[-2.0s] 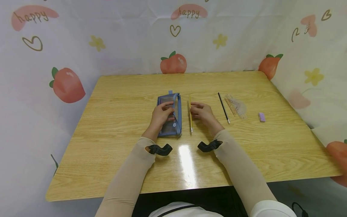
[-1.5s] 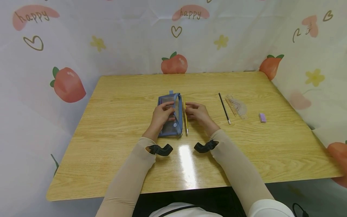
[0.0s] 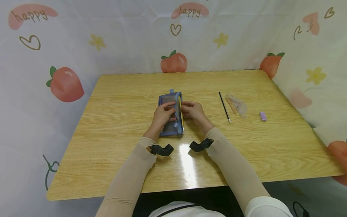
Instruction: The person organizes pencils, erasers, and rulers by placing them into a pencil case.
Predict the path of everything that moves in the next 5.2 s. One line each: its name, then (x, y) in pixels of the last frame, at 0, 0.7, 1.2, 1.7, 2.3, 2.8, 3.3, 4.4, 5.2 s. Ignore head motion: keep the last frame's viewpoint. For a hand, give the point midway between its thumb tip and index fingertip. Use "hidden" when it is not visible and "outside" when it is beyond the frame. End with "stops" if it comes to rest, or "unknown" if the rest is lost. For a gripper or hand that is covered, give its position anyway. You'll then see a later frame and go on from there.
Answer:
black pencil: (224, 107) (224, 107) (224, 107) (224, 107) (224, 107) (225, 107) (224, 107) (214, 110) (210, 111)
right hand: (180, 105) (178, 105) (177, 105) (182, 105) (220, 96) (222, 100) (220, 101) (212, 101) (209, 103)

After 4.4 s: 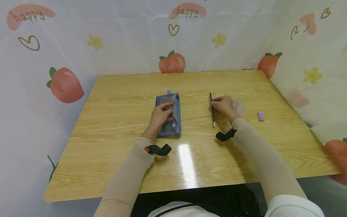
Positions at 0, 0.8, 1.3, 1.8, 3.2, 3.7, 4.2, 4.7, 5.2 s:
black pencil: (212, 110) (208, 111) (207, 111) (206, 111) (190, 114) (185, 115) (181, 116) stops
right hand: (210, 101) (207, 103) (206, 102) (205, 103) (188, 105) (183, 107) (179, 108) stops

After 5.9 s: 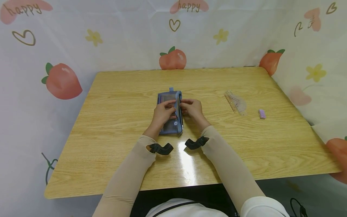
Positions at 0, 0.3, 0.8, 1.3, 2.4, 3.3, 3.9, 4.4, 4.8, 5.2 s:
right hand: (179, 102) (179, 102) (178, 103) (179, 102) (226, 94) (235, 101) (235, 101) (235, 101) (235, 100) (235, 97)

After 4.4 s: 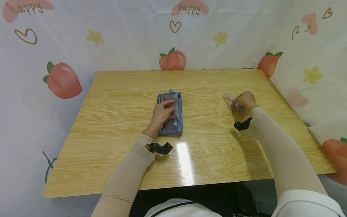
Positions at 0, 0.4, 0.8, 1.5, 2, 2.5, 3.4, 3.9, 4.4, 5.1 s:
clear straight ruler: (232, 102) (233, 102) (232, 103) (223, 105) (213, 105) (206, 106) (199, 107) (195, 108) (191, 110) (186, 112)
right hand: (234, 102) (234, 101) (234, 98) (225, 98) (215, 99) (209, 100) (202, 100) (198, 102) (193, 103) (186, 106)

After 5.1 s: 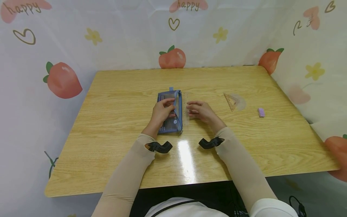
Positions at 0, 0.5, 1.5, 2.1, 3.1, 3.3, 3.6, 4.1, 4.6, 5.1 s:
right hand: (186, 105) (183, 106) (180, 106) (179, 107) (232, 95) (234, 96) (236, 99) (236, 99) (235, 100) (234, 102)

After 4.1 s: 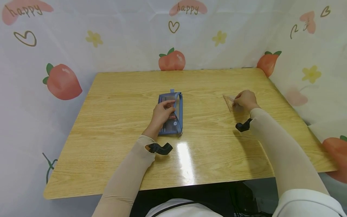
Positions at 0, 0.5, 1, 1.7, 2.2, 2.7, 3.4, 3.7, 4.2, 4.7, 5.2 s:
clear triangle set square: (230, 102) (230, 102) (230, 103) (229, 101) (230, 102) (227, 103) (215, 105) (210, 106) (203, 110) (197, 113) (189, 115)
right hand: (235, 101) (235, 102) (233, 103) (233, 102) (233, 101) (231, 98) (220, 100) (216, 102) (209, 107) (203, 109) (196, 110)

